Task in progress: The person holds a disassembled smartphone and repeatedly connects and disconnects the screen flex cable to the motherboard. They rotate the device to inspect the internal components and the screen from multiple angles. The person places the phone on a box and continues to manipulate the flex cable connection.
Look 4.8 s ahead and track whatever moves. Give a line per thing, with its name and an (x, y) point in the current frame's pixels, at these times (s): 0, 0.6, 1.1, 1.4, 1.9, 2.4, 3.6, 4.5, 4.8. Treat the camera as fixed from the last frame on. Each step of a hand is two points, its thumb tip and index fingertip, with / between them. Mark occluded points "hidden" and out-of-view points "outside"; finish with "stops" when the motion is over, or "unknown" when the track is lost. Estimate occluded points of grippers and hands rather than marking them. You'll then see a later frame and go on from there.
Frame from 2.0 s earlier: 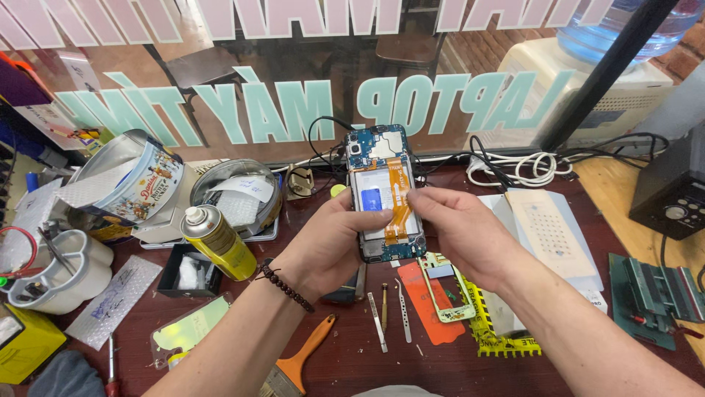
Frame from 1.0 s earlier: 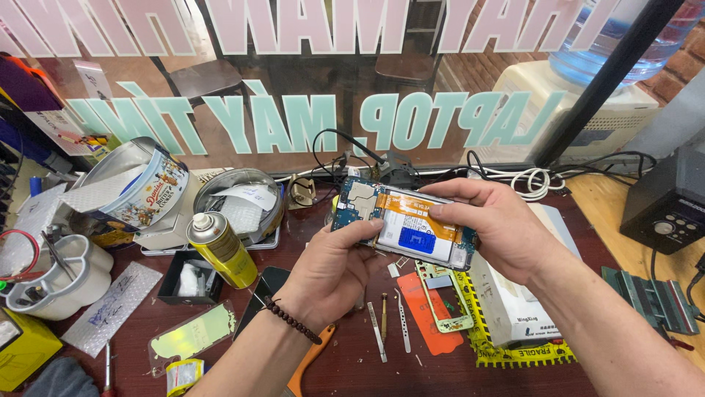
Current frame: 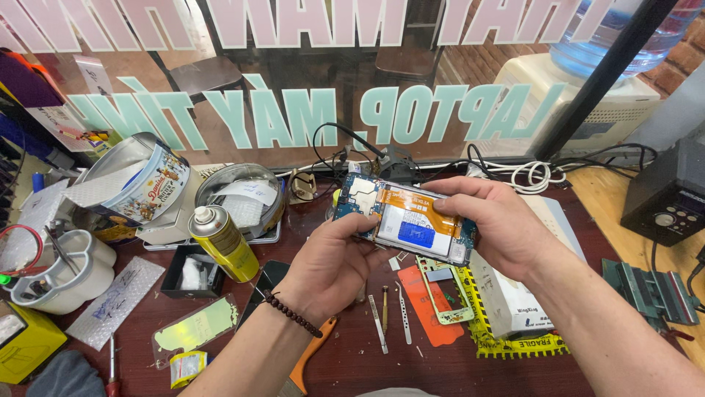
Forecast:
disassembled smartphone: (405, 218) (404, 219) (401, 223) (400, 223) (400, 224) (400, 227) (392, 233) stops
left hand: (373, 216)/(387, 209) (360, 217)/(376, 208) (365, 216)/(378, 213) (367, 216)/(376, 213) (367, 217)/(377, 210) (373, 212)/(378, 211) (374, 198)/(376, 193) (390, 203)/(396, 191) (387, 205)/(393, 192)
right hand: (440, 202)/(422, 189) (441, 203)/(422, 191) (434, 208)/(416, 197) (435, 209)/(416, 198) (435, 210)/(417, 199) (435, 217)/(422, 206) (414, 236)/(402, 215) (401, 207)/(404, 220) (410, 205)/(408, 221)

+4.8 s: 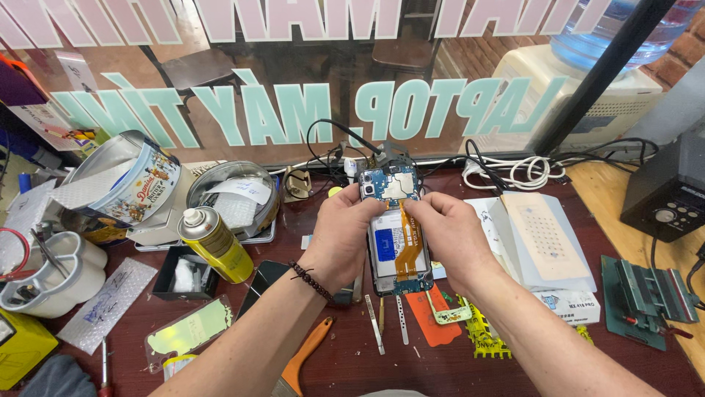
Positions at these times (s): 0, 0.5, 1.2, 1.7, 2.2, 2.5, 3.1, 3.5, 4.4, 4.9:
disassembled smartphone: (395, 230) (397, 235) (400, 234) (377, 230) (400, 238) (404, 237) (404, 235) (404, 237) (389, 215) (384, 212)
left hand: (385, 203)/(390, 189) (386, 206)/(394, 195) (388, 206)/(396, 195) (362, 203)/(366, 192) (392, 212)/(395, 198) (398, 211)/(402, 196) (395, 207)/(401, 194) (395, 208)/(401, 197) (372, 169)/(403, 195) (370, 184)/(393, 188)
right hand: (408, 202)/(406, 219) (411, 206)/(409, 219) (412, 206)/(410, 220) (416, 208)/(404, 216) (415, 213)/(411, 206) (421, 208)/(416, 204) (418, 206)/(413, 202) (418, 208)/(414, 205) (410, 183)/(398, 179) (413, 186)/(407, 176)

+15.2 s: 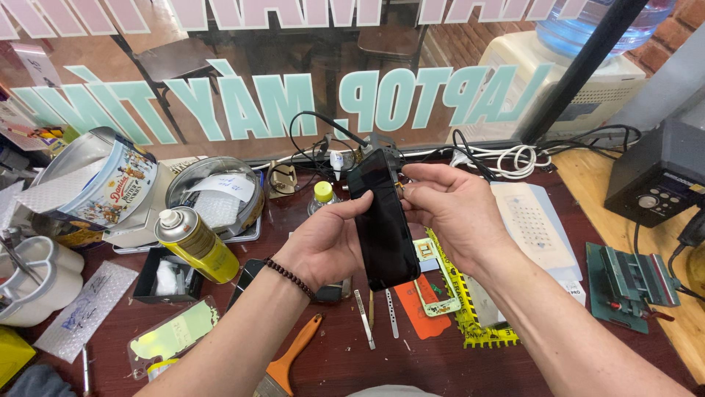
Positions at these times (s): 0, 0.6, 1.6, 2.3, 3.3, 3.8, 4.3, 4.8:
disassembled smartphone: (382, 221) (380, 221) (379, 217) (382, 227) (416, 206) (401, 192) (385, 181) (383, 178)
left hand: (368, 190)/(398, 201) (363, 192)/(391, 200) (356, 178)/(395, 200) (367, 245)/(382, 227) (393, 251)/(404, 232) (385, 237)/(393, 225) (382, 224)/(389, 210) (381, 220)/(386, 207)
right hand: (408, 190)/(401, 171) (407, 190)/(396, 179) (420, 182)/(409, 189) (405, 228)/(394, 226) (435, 206)/(422, 205) (422, 217)/(404, 206) (420, 212)/(398, 201) (416, 213)/(395, 200)

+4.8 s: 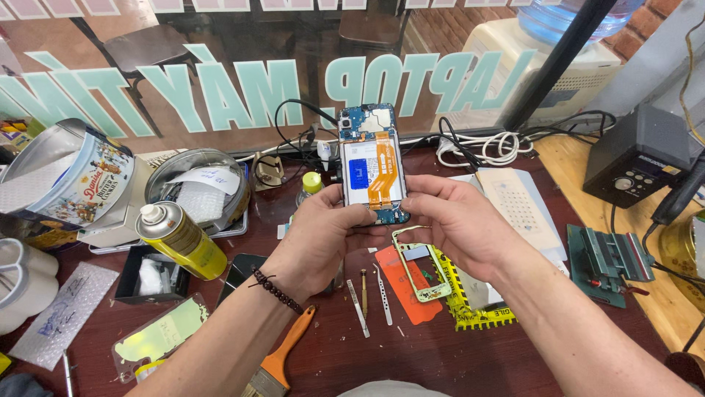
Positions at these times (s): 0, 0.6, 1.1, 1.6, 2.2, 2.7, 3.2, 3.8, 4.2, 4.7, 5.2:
disassembled smartphone: (372, 164) (372, 165) (370, 176) (364, 183) (367, 199) (365, 207) (357, 207) (362, 206) (365, 206) (373, 201) (374, 203)
left hand: (371, 207)/(376, 194) (371, 207)/(377, 195) (378, 218)/(384, 200) (367, 203)/(375, 192) (361, 191)/(371, 188) (349, 184)/(357, 183) (339, 185)/(345, 184) (346, 196)/(351, 192) (350, 198)/(356, 191) (358, 198)/(360, 179) (360, 199)/(362, 182)
right hand: (406, 199)/(385, 186) (408, 202)/(389, 188) (403, 202)/(387, 193) (406, 200)/(395, 177) (400, 203)/(392, 185) (399, 211)/(391, 191) (401, 212)/(388, 188) (407, 210)/(392, 186) (407, 209)/(393, 187) (402, 212)/(392, 203) (401, 215)/(391, 207)

